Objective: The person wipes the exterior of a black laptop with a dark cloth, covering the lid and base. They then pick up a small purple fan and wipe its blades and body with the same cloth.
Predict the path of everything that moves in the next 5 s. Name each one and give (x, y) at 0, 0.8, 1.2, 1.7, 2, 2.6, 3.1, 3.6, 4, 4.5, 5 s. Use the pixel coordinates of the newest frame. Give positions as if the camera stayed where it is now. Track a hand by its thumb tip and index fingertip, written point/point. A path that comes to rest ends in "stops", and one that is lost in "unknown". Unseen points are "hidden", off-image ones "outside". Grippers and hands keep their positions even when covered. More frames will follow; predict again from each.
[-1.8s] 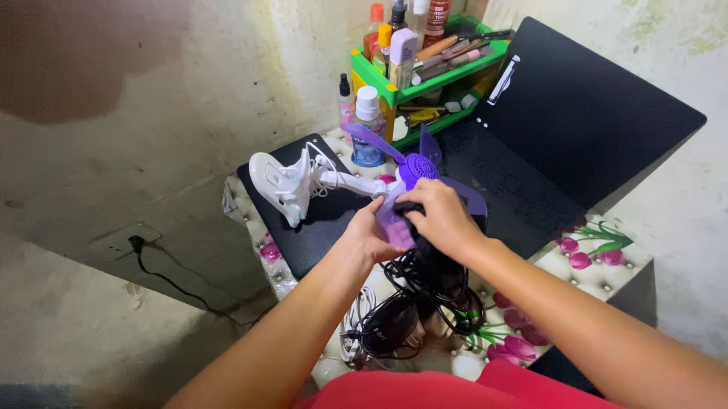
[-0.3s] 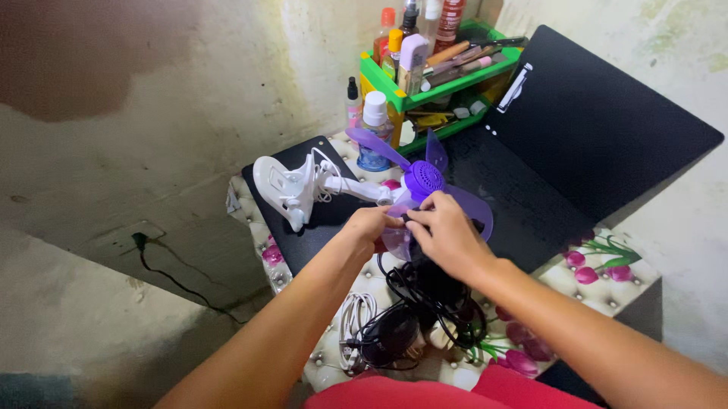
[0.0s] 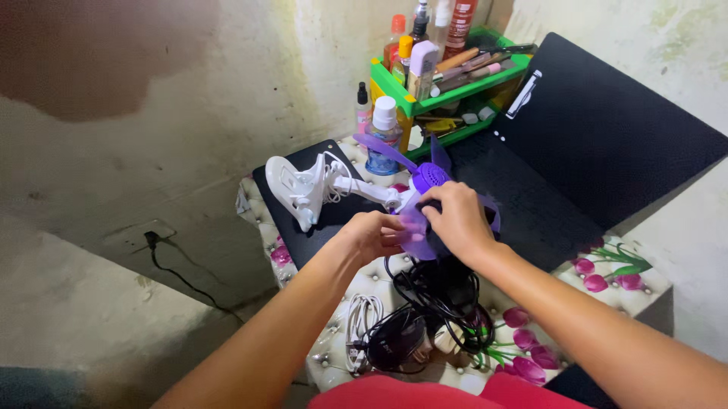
black cloth: (448, 250) (436, 273) (436, 275) (444, 274) (450, 263) (453, 264) (475, 265) (466, 248) (448, 244) (446, 243) (456, 246)
left hand: (399, 225)/(408, 222) (395, 228)/(404, 213) (398, 206)/(403, 217) (399, 205)/(407, 216) (400, 205)/(406, 208) (400, 201)/(408, 210) (401, 219)/(414, 208) (402, 212)/(413, 216) (395, 212)/(405, 210) (397, 223)/(411, 212) (406, 211)/(417, 220)
right hand: (423, 210)/(423, 202) (411, 237)/(408, 228) (413, 241)/(410, 232) (417, 239)/(413, 228) (427, 227)/(424, 219) (430, 225)/(424, 216) (452, 229)/(450, 218) (444, 208)/(441, 199) (419, 226)/(408, 214) (417, 225)/(405, 212) (425, 211)/(416, 199)

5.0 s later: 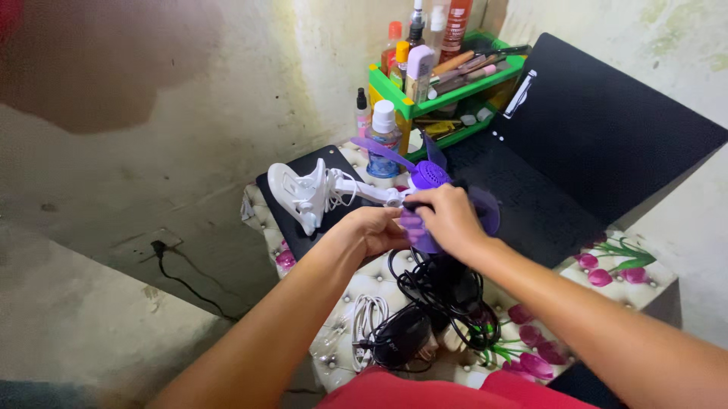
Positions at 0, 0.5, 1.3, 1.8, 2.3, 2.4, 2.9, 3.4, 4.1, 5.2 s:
small purple and white clip fan: (413, 192) (406, 190) (403, 185) (404, 186) (402, 187) (404, 190) (402, 189) (407, 188) (405, 188) (433, 197)
black cloth: (450, 241) (453, 262) (458, 272) (455, 248) (444, 236) (452, 241) (443, 229) (443, 229) (439, 246) (510, 213)
left hand: (400, 211)/(413, 219) (394, 226)/(399, 209) (397, 215)/(409, 204) (401, 225)/(412, 206) (398, 224)/(411, 207) (397, 225)/(409, 209) (397, 222)/(411, 207) (393, 217)/(405, 205) (388, 203)/(400, 202) (466, 148)/(461, 147)
right hand: (417, 209)/(408, 198) (436, 231)/(421, 219) (442, 241)/(430, 225) (436, 206)/(425, 195) (432, 223)/(419, 208) (433, 210)/(421, 194) (432, 237)/(418, 219) (433, 243)/(416, 224) (431, 205)/(420, 201) (535, 155)/(521, 151)

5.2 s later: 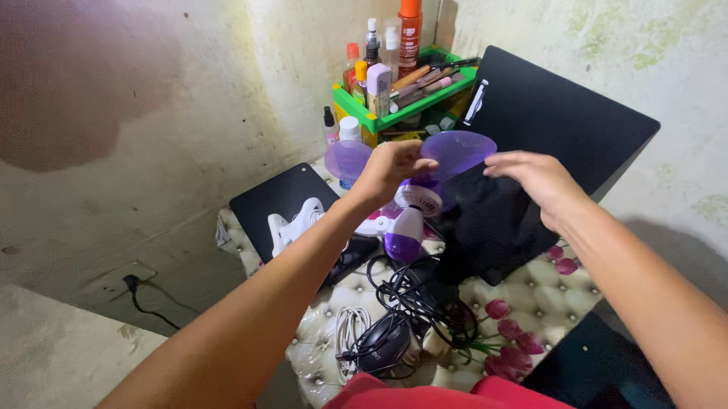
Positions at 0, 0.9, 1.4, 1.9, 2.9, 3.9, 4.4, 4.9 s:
small purple and white clip fan: (409, 211) (410, 198) (401, 196) (389, 196) (394, 184) (400, 196) (406, 195) (406, 191)
black cloth: (483, 222) (461, 232) (460, 174) (401, 200) (413, 208) (416, 229) (413, 226) (418, 229)
left hand: (435, 164)/(431, 163) (406, 228)/(400, 187) (404, 195)/(388, 179) (390, 202)/(380, 191) (368, 157)/(390, 187) (375, 163)/(395, 195) (387, 158)/(400, 192) (382, 153)/(401, 178)
right hand: (500, 166)/(487, 163) (462, 159)/(458, 170) (476, 133)/(469, 129) (403, 181)/(387, 162) (395, 187)/(396, 169) (400, 206)/(389, 184) (405, 220)/(383, 202) (407, 222)/(392, 208)

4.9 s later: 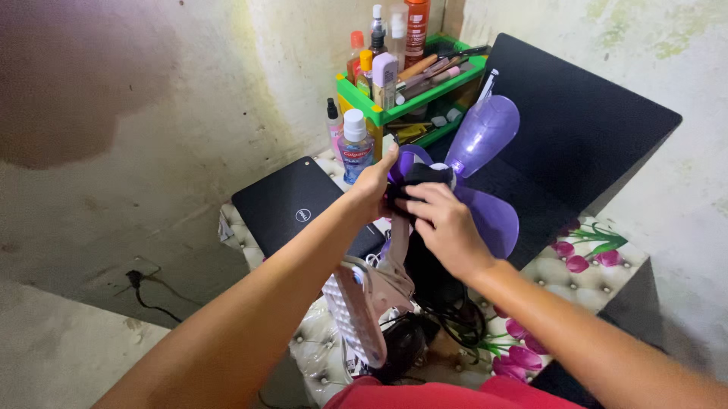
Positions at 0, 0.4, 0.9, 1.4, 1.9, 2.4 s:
small purple and white clip fan: (415, 185) (427, 192) (428, 188) (423, 193) (400, 211) (408, 205)
black cloth: (430, 227) (460, 248) (451, 256) (497, 271) (525, 281) (435, 264)
left hand: (391, 145)/(411, 172) (426, 152)/(420, 182) (424, 149)/(416, 186) (430, 157)/(410, 174) (409, 185)/(391, 190) (418, 182)/(393, 185)
right hand: (418, 220)/(403, 204) (466, 189)/(455, 173) (464, 243)/(453, 233) (513, 237)/(500, 238) (517, 235)/(500, 235) (428, 259)/(405, 249)

